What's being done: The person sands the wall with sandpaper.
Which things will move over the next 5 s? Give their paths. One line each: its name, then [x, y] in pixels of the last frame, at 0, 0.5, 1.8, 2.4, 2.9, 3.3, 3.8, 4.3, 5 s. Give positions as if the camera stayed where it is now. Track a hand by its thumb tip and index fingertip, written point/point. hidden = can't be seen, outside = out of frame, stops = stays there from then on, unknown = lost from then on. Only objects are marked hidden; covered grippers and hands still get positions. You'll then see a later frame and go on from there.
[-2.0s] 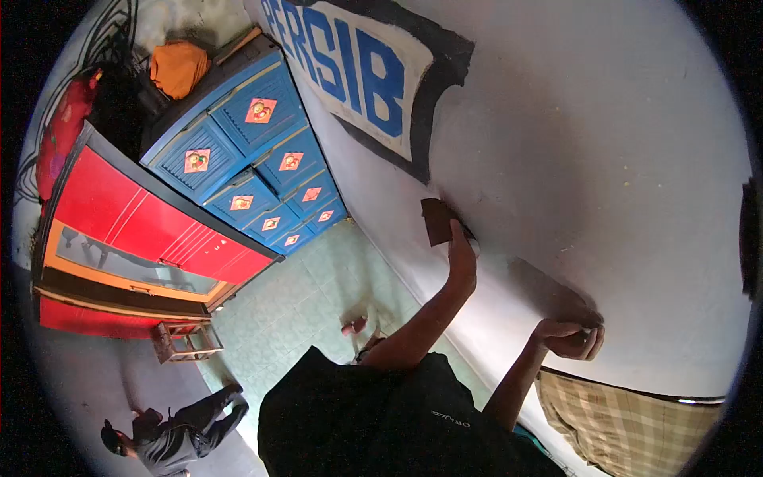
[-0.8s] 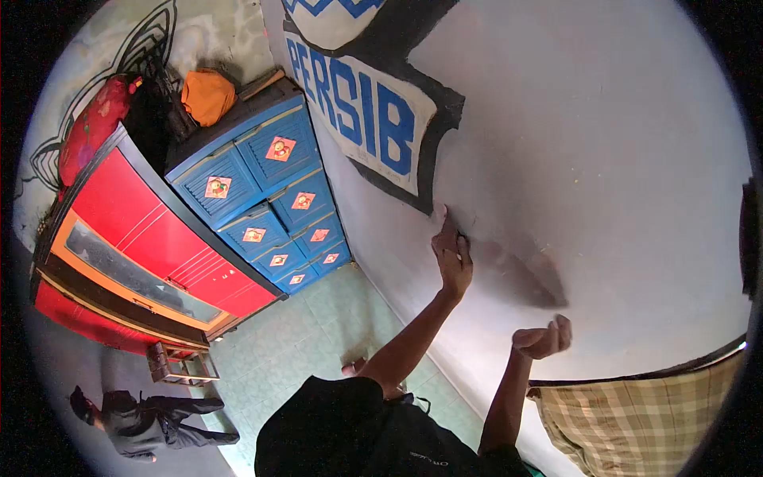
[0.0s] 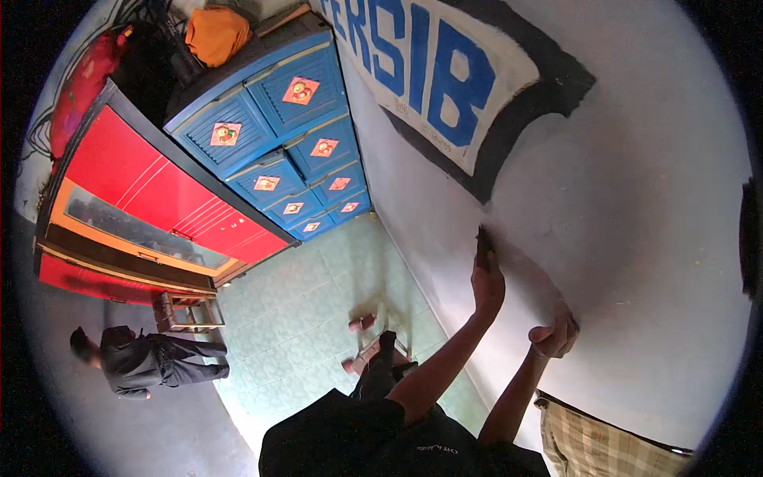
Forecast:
piece of brown sandpaper: [483, 244] [448, 215] [441, 213] [421, 190] [450, 220] [460, 242] [461, 237] [472, 248] [460, 244]
left hand: [491, 249]/[480, 231] [450, 214]/[457, 220] [439, 225]/[435, 203] [426, 201]/[419, 182] [452, 238]/[444, 210] [465, 256]/[459, 228] [465, 256]/[461, 235] [474, 266]/[475, 244] [465, 253]/[462, 238]
right hand: [547, 328]/[563, 313] [503, 291]/[509, 284] [499, 289]/[504, 282] [496, 292]/[503, 282] [492, 293]/[500, 281] [487, 295]/[497, 278] [485, 300]/[497, 276] [506, 314]/[501, 306] [523, 326]/[498, 318]

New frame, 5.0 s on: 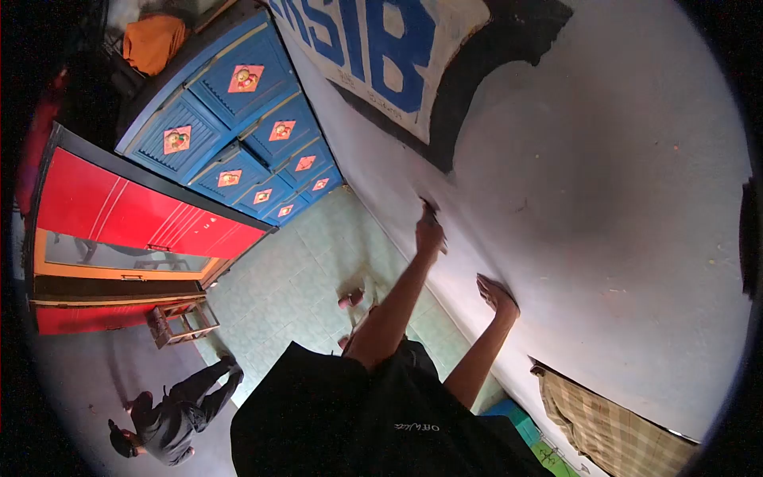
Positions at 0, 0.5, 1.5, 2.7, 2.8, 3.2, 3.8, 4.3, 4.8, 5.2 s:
piece of brown sandpaper: [430, 215] [446, 216] [441, 225] [427, 209] [423, 212] [431, 226] [463, 229] [452, 202] [443, 186] [471, 229]
left hand: [437, 224]/[433, 207] [444, 228]/[442, 208] [443, 239]/[433, 211] [432, 220]/[429, 203] [433, 216]/[433, 210] [433, 207]/[443, 211] [468, 239]/[461, 212] [465, 208]/[456, 186] [456, 202]/[450, 172] [490, 260]/[490, 220]
right hand: [509, 294]/[481, 287] [509, 293]/[485, 287] [507, 284]/[489, 286] [507, 284]/[490, 283] [509, 284]/[491, 282] [511, 284]/[489, 284] [508, 284]/[492, 278] [512, 289]/[499, 278] [504, 316]/[488, 297] [510, 318]/[502, 303]

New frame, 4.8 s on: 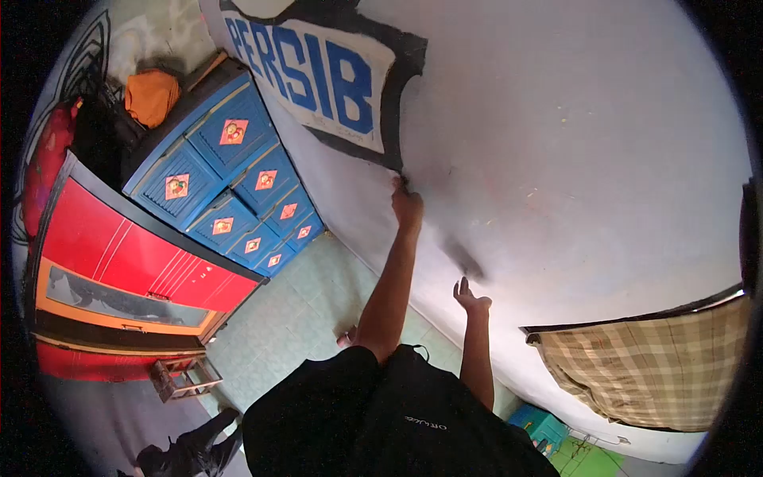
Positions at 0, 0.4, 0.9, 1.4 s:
piece of brown sandpaper: [402, 186] [427, 207] [486, 124] [484, 135]
left hand: [413, 195]/[405, 175] [448, 230]/[439, 196] [521, 170]/[523, 139] [516, 171]/[519, 138]
right hand: [485, 296]/[466, 283] [483, 281]/[474, 272] [544, 289]/[539, 279] [537, 284]/[543, 272]

